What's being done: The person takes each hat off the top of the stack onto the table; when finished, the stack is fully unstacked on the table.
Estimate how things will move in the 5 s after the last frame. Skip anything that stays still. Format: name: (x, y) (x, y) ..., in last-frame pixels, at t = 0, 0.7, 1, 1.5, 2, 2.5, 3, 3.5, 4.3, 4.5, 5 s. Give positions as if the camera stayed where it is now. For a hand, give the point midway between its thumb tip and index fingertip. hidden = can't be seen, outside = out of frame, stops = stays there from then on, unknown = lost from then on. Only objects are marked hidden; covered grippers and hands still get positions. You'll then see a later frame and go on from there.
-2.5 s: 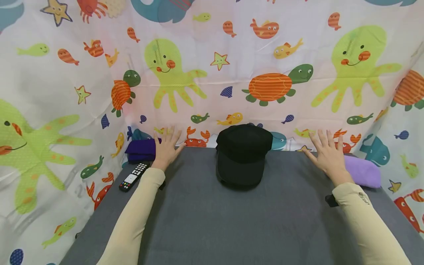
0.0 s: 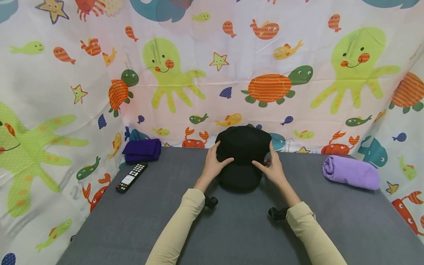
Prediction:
plain black cap: (242, 157) (242, 160) (239, 163) (233, 169) (224, 175) (209, 182) (193, 192) (185, 199) stops
left hand: (228, 149) (226, 151) (223, 154) (217, 160) (209, 164) (193, 171) (177, 181) (170, 190) (168, 190) (168, 192) (169, 207)
right hand: (264, 151) (264, 152) (261, 154) (254, 162) (246, 165) (231, 172) (216, 181) (208, 187) (206, 187) (206, 189) (203, 203)

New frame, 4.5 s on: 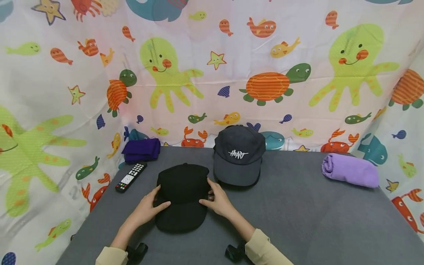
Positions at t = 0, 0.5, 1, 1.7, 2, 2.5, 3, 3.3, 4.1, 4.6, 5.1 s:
plain black cap: (182, 198) (182, 197) (182, 196) (183, 188) (184, 184) (184, 178) (185, 172) (186, 168) (186, 161) (186, 159) (186, 158)
left hand: (167, 192) (168, 206) (169, 207) (170, 200) (171, 196) (172, 190) (171, 184) (171, 182) (171, 177) (171, 174) (172, 173)
right hand: (205, 188) (201, 202) (199, 205) (199, 198) (199, 194) (200, 189) (199, 184) (199, 181) (199, 175) stops

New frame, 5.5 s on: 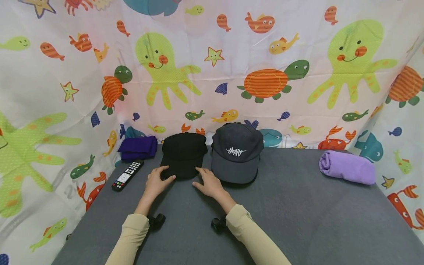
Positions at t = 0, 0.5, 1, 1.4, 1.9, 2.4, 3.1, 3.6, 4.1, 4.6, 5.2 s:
gray HEART cap: (236, 152) (236, 152) (236, 152) (236, 152) (236, 152) (237, 153) (239, 155) (239, 157) (242, 164) (248, 169) (254, 173)
left hand: (174, 170) (185, 168) (202, 164) (215, 160) (223, 160) (224, 162) (224, 160) (219, 154) (220, 154) (224, 155) (229, 159)
right hand: (196, 174) (198, 175) (211, 168) (226, 162) (245, 156) (254, 158) (259, 155) (264, 153) (266, 156) (272, 161) (280, 163)

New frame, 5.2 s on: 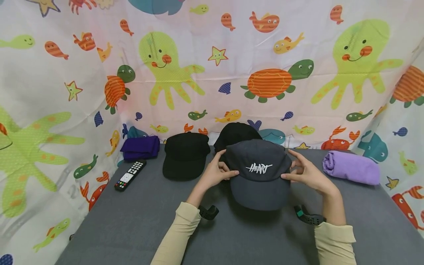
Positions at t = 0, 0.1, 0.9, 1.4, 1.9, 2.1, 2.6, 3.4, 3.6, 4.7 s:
gray HEART cap: (258, 173) (260, 175) (284, 189) (304, 197) (302, 192) (301, 190) (300, 190) (299, 185) (298, 184) (294, 168)
left hand: (233, 159) (234, 160) (255, 174) (273, 184) (273, 181) (272, 180) (273, 182) (284, 193) (284, 193) (282, 180)
right hand: (285, 163) (286, 165) (312, 180) (333, 187) (330, 186) (328, 186) (325, 186) (318, 195) (318, 197) (313, 188)

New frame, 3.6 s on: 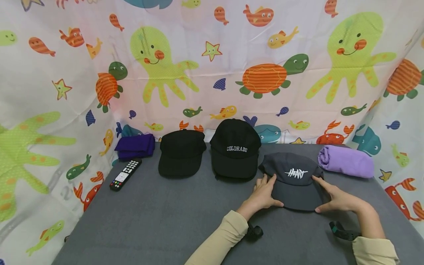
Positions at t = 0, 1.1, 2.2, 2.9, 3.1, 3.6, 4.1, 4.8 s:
gray HEART cap: (294, 179) (290, 163) (290, 157) stops
left hand: (281, 188) (278, 176) (279, 169) (280, 168) (278, 168) (269, 166) (247, 159) (226, 153)
right hand: (313, 191) (309, 182) (309, 175) (307, 171) (302, 170) (284, 164) (263, 157) (251, 156)

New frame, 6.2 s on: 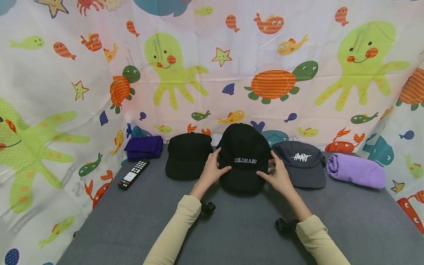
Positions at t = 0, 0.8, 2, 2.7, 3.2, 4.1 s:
black COLORADO cap: (244, 160) (246, 170) (260, 177) (275, 193) (295, 206) (331, 221)
left hand: (227, 156) (225, 160) (237, 166) (252, 184) (268, 196) (300, 211)
right hand: (265, 161) (269, 167) (287, 171) (298, 188) (318, 199) (355, 212)

